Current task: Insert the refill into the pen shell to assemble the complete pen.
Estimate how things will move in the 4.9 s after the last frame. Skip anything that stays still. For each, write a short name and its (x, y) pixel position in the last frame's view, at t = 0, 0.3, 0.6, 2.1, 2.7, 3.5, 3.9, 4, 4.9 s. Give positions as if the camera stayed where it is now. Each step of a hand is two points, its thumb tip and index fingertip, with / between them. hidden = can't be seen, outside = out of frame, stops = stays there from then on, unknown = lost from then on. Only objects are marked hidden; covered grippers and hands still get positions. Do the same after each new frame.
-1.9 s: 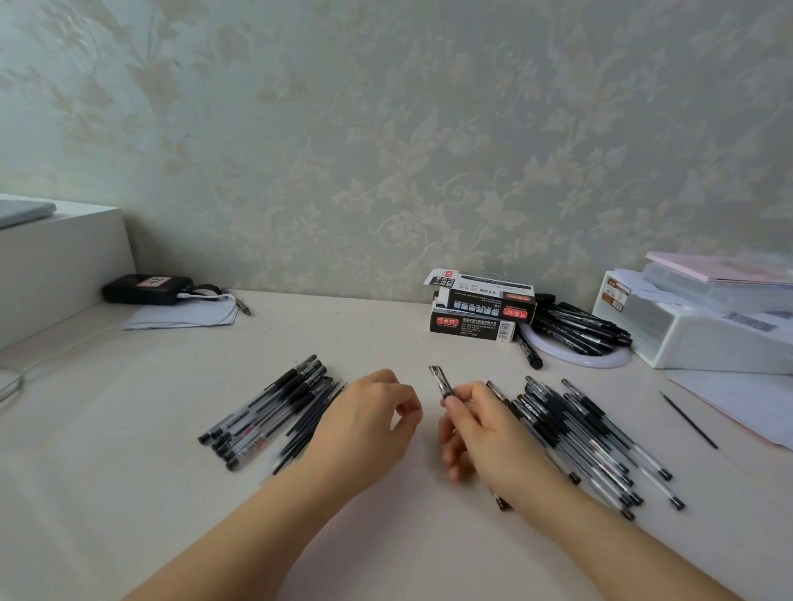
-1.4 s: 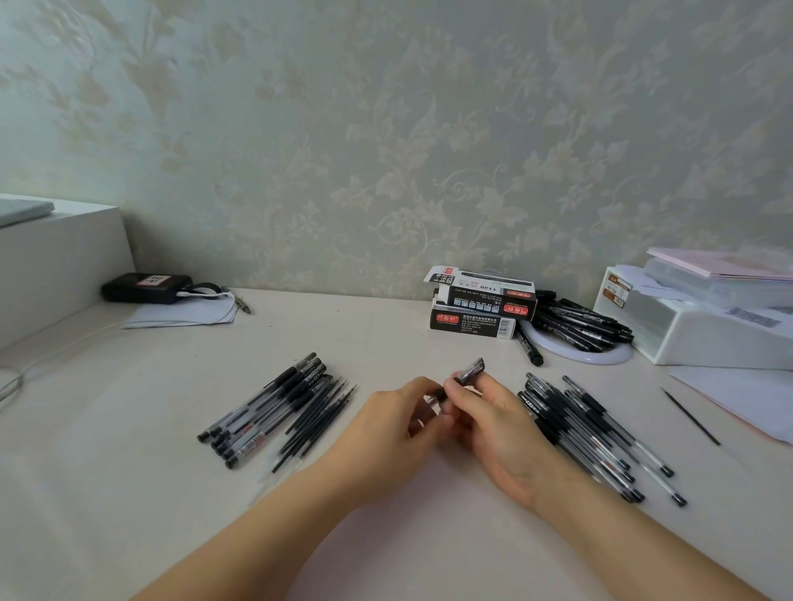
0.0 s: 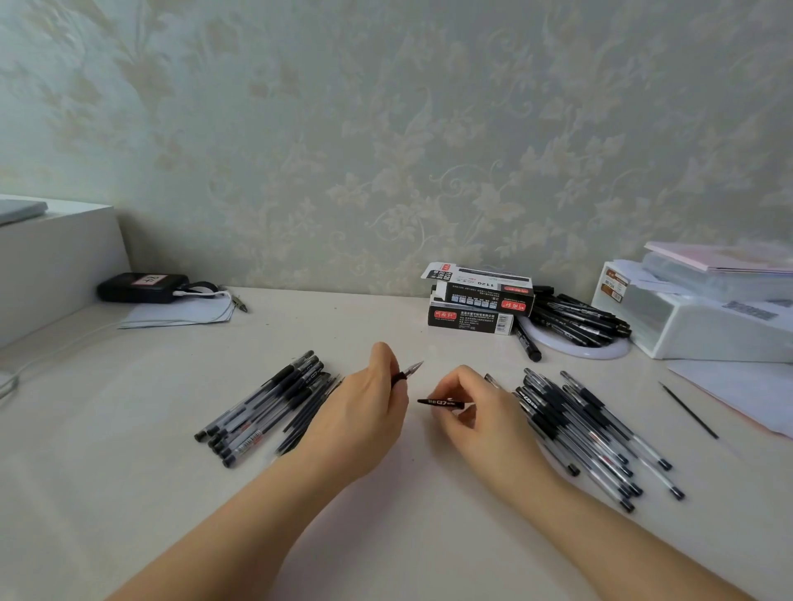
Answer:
clear pen barrel with black grip: (382, 388) (387, 397) (396, 401) (398, 401) (397, 400) (403, 399) (387, 390) (381, 389) (329, 391)
clear pen cap with black clip: (444, 403) (437, 416) (438, 435) stops
silver cone pen tip: (414, 368) (426, 387) (437, 396) (443, 391) (450, 392) (442, 412) stops
thin black ink refill: hidden hidden hidden hidden (430, 387) (436, 384) (512, 359) (528, 354) hidden
left hand: (404, 376)/(392, 381) (411, 391)/(404, 389) (426, 396)/(419, 394) (422, 391)/(422, 396) (415, 387)/(436, 379) (430, 390)/(437, 376) (407, 378)/(413, 376) (399, 378)/(401, 371) (326, 389)/(319, 394)
right hand: (438, 409)/(434, 404) (437, 418)/(429, 406) (434, 384)/(433, 399) (436, 395)/(435, 383) (448, 394)/(445, 392) (444, 376)/(438, 380) (538, 329)/(528, 333) (535, 351)/(525, 355) (462, 381)/(451, 370)

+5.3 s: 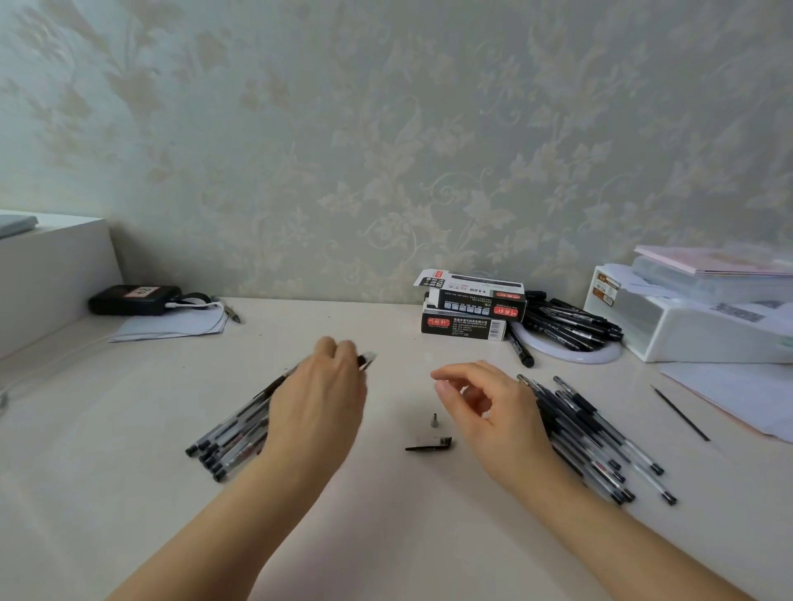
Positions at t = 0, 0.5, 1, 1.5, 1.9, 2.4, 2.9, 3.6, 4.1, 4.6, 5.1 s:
clear pen barrel with black grip: (349, 368) (380, 403) (383, 402) (383, 403) (388, 409) stops
silver cone pen tip: (435, 420) (435, 420) (435, 420) (435, 420) (435, 420) (435, 419) (432, 402) (433, 406) (424, 403) stops
thin black ink refill: (356, 371) (453, 385) (458, 378) (460, 379) (413, 398) (406, 400) hidden hidden hidden hidden hidden
left hand: (362, 361)/(350, 370) (409, 385)/(417, 376) (406, 394)/(421, 388) (407, 394)/(421, 391) (416, 400)/(428, 390) (410, 398)/(425, 390) (417, 406)/(431, 400) (417, 406)/(432, 398) (414, 403)/(427, 396) (417, 407)/(425, 403) (421, 410)/(423, 411)
right hand: (439, 387)/(432, 383) (485, 363)/(474, 376) (503, 362)/(490, 371) (505, 363)/(492, 372) (432, 388)/(427, 395) (434, 417)/(433, 416) (433, 400)/(428, 397) (433, 384)/(430, 416) (426, 395)/(425, 401) (424, 400)/(424, 412) (425, 399)/(423, 407)

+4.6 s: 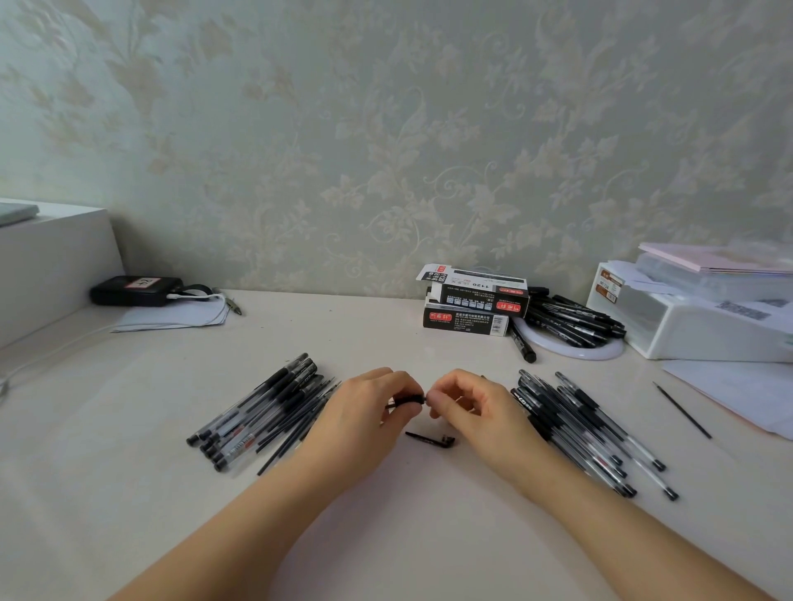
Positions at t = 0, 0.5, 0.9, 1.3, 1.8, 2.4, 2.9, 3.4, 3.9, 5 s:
clear pen barrel with black grip: (389, 404) (389, 405) (391, 404) (371, 391) (371, 399) (386, 410) (387, 412) (387, 406) (255, 390) hidden
clear pen cap with black clip: (431, 439) (431, 439) (431, 439) (431, 439) (451, 390) (439, 403) (438, 404) (437, 400) (296, 356) hidden
silver cone pen tip: (428, 399) (427, 400) (432, 402) (415, 379) (416, 389) hidden hidden hidden hidden hidden
left hand: (419, 400)/(427, 397) (423, 404)/(425, 404) (425, 406)/(430, 402) (403, 383)/(405, 381) (403, 392)/(407, 392) (421, 406)/(430, 414) (422, 407)/(428, 415) (424, 402)/(429, 410) (271, 359)/(278, 363) (383, 388)/(393, 398)
right hand: (426, 393)/(426, 406) (427, 392)/(425, 400) (429, 386)/(437, 412) (416, 404)/(433, 397) (441, 393)/(435, 388) (426, 407)/(426, 401) (424, 412)/(424, 403) (424, 405)/(423, 395) (432, 390)/(423, 386) (474, 392)/(497, 390)

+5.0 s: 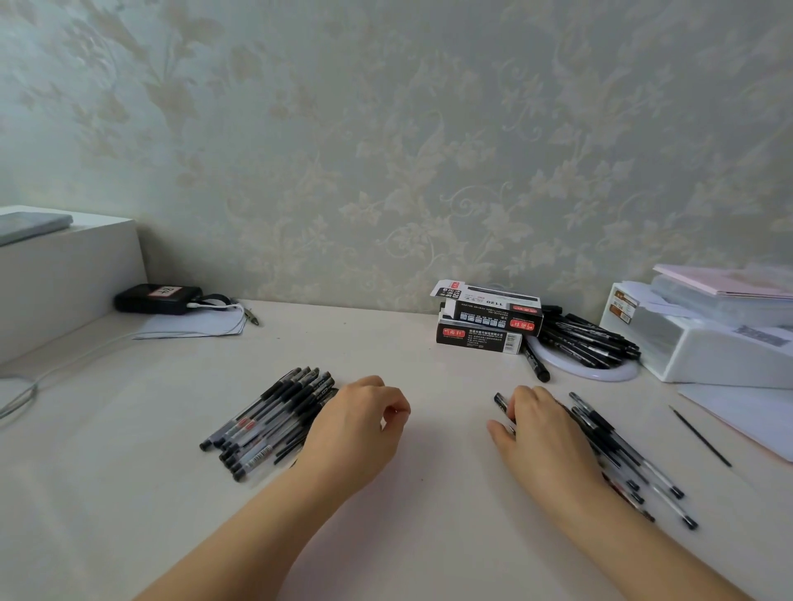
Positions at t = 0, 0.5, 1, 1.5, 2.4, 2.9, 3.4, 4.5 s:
clear pen barrel with black grip: (540, 442) (534, 439) (499, 410) (433, 417) (402, 424) (393, 417) (404, 420) (404, 421)
clear pen cap with black clip: (503, 403) (501, 407) (471, 362) (474, 390) (447, 412) (447, 428) hidden hidden
silver cone pen tip: hidden hidden hidden hidden hidden (435, 405) (445, 417) (445, 417)
left hand: (398, 404)/(408, 413) (401, 410)/(410, 419) (418, 404)/(420, 418) (438, 421)/(447, 414) (450, 415)/(386, 434) (422, 408)/(407, 409) (436, 417)/(425, 419) (438, 413)/(437, 417)
right hand: (489, 410)/(511, 410) (512, 410)/(526, 418) (482, 384)/(487, 388) (442, 416)/(443, 408) (446, 400)/(436, 417) (445, 436)/(445, 433) (445, 409)/(444, 424) (444, 412)/(446, 422)

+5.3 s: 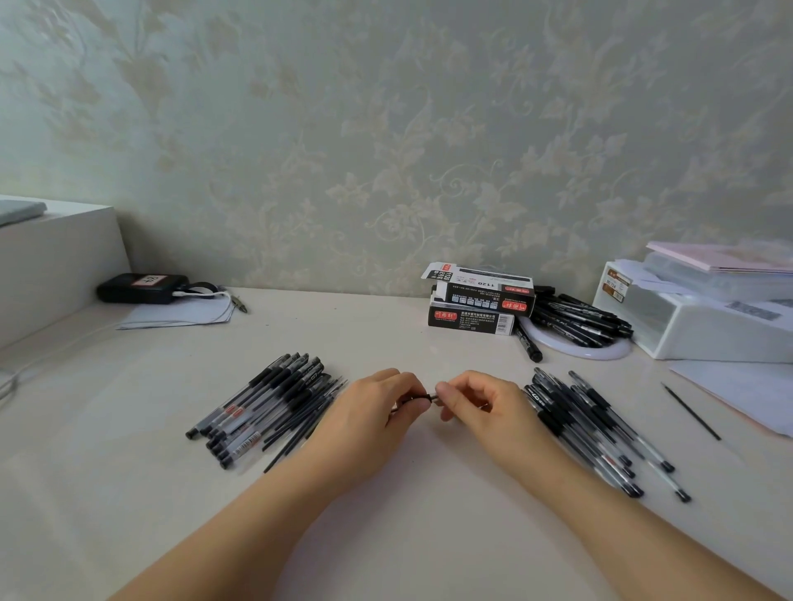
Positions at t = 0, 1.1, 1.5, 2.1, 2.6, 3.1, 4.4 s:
clear pen barrel with black grip: (399, 403) (398, 401) (400, 397) (385, 402) (333, 389) (335, 393) (393, 404)
silver cone pen tip: (437, 398) (439, 420) stops
thin black ink refill: hidden (433, 384) (477, 363) (531, 385) hidden hidden hidden
left hand: (428, 398)/(428, 401) (422, 393)/(443, 375) (427, 390)/(438, 379) (412, 391)/(420, 379) (342, 393)/(327, 398) (331, 388)/(325, 394) (423, 388)/(423, 396)
right hand: (436, 386)/(435, 401) (438, 384)/(435, 389) (521, 339)/(508, 345) (526, 378)/(521, 381) (472, 380)/(461, 376) (463, 387)/(452, 383) (509, 348)/(496, 370)

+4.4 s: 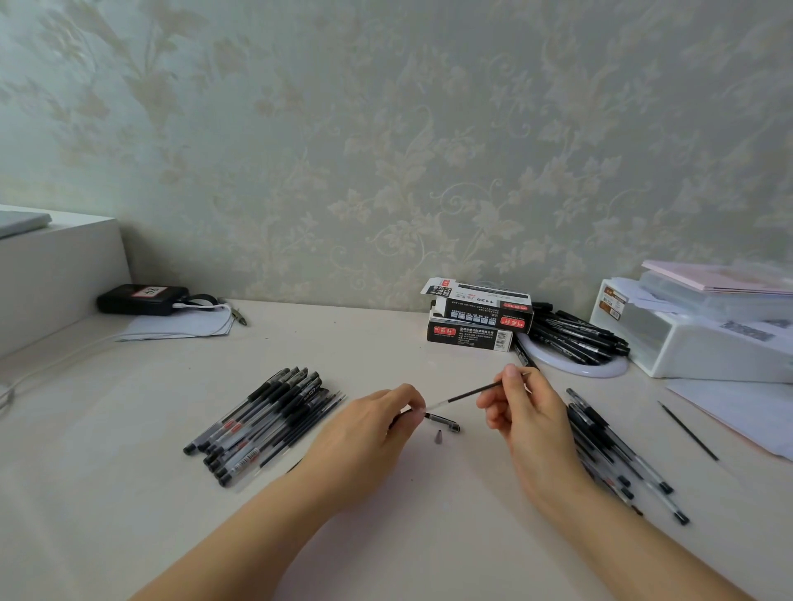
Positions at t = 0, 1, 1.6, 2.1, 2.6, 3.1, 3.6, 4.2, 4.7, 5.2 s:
clear pen barrel with black grip: (393, 421) (394, 421) (397, 427) (398, 424) (400, 420) (395, 419) (396, 421) (394, 421) (379, 406) (375, 411)
silver cone pen tip: (439, 437) (436, 438) (437, 415) (433, 418) (433, 413) (434, 419) (436, 420) (432, 419) (424, 398) (417, 408)
thin black ink refill: (466, 394) (416, 411) hidden hidden hidden hidden hidden hidden hidden hidden
left hand: (423, 405)/(423, 413) (423, 409)/(430, 403) (432, 418)/(437, 416) (427, 417)/(434, 421) (424, 408)/(430, 427) (429, 420)/(432, 418) (431, 422)/(430, 419) (427, 421)/(427, 421) (414, 401)/(414, 402) (405, 407)/(409, 406)
right hand: (508, 366)/(496, 387) (432, 442)/(435, 438) (440, 412)/(438, 410) (431, 416)/(434, 420) (435, 409)/(428, 428) (434, 411)/(441, 454) (437, 403)/(442, 453) (430, 414)/(429, 429) (449, 402)/(445, 402) (443, 416)/(443, 413)

